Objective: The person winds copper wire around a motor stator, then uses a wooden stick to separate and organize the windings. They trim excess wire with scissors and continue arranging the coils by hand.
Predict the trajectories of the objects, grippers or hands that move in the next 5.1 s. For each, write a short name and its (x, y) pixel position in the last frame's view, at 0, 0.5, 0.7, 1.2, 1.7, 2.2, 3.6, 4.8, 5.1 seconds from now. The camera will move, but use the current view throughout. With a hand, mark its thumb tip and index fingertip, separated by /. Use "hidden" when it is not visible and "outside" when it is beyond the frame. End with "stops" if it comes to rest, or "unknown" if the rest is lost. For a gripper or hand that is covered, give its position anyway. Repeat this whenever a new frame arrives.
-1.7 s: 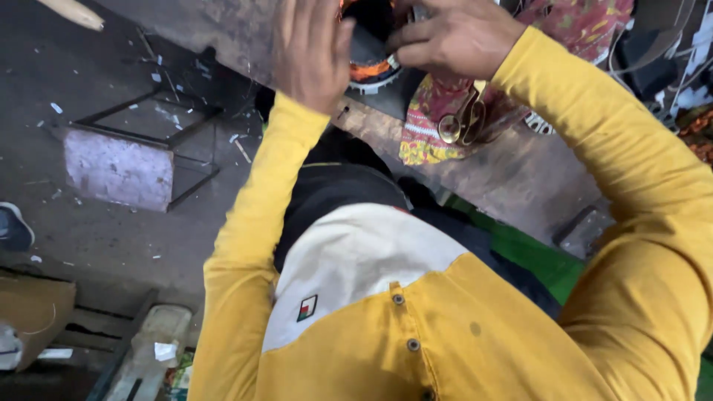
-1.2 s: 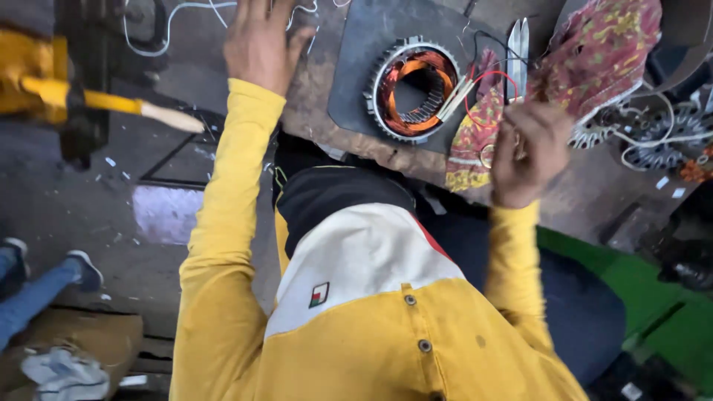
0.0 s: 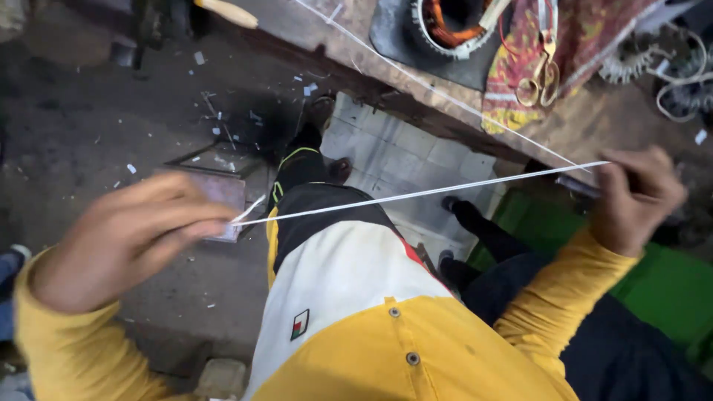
white string: (490, 182) (273, 212) (382, 215) (410, 103) (426, 123) (402, 113) (431, 64) (428, 66) (412, 103)
right hand: (596, 166)/(598, 161) (491, 276)/(493, 266) (420, 218)/(438, 195) (475, 156)/(476, 152) (463, 149)/(480, 146) (435, 100)/(453, 76) (458, 50)/(455, 35) (468, 57)/(473, 58) (415, 142)/(408, 135)

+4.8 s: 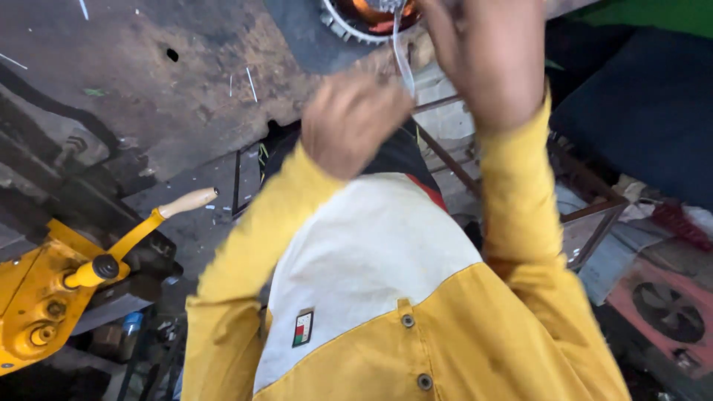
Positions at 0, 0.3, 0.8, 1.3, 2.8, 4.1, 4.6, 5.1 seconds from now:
white string: (402, 58) (402, 66) (421, 101) (420, 102) (403, 55) (391, 31) (397, 37) (389, 34)
left hand: (388, 117)/(409, 95) (405, 209)/(413, 200) (442, 200)/(457, 193) (355, 76)/(378, 38) (374, 20)/(368, 10) (380, 68)/(377, 47) (375, 36)/(367, 28) (377, 59)/(369, 52)
right hand: (448, 11)/(454, 2) (436, 121)/(422, 113) (462, 141)/(445, 119) (460, 173)/(451, 174) (415, 84)/(421, 51) (431, 31)/(440, 29) (462, 37)/(430, 64) outside/(461, 33)

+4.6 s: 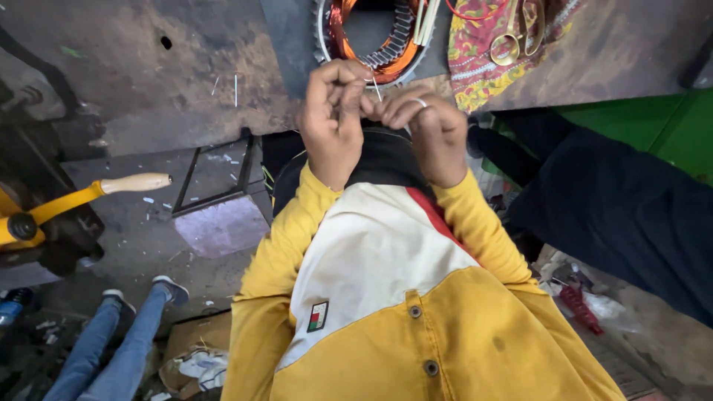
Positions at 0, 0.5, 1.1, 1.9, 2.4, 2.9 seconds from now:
white string: (378, 91) (371, 87) (387, 76) (383, 116) (379, 126) (383, 108)
left hand: (359, 85)/(354, 77) (357, 104)/(351, 96) (366, 96)/(364, 103) (356, 104)/(353, 77) unknown
right hand: (430, 107)/(400, 121) (466, 63)/(429, 103) outside/(421, 23) (467, 159)/(436, 164) (477, 117)/(446, 129) (446, 140)/(413, 145)

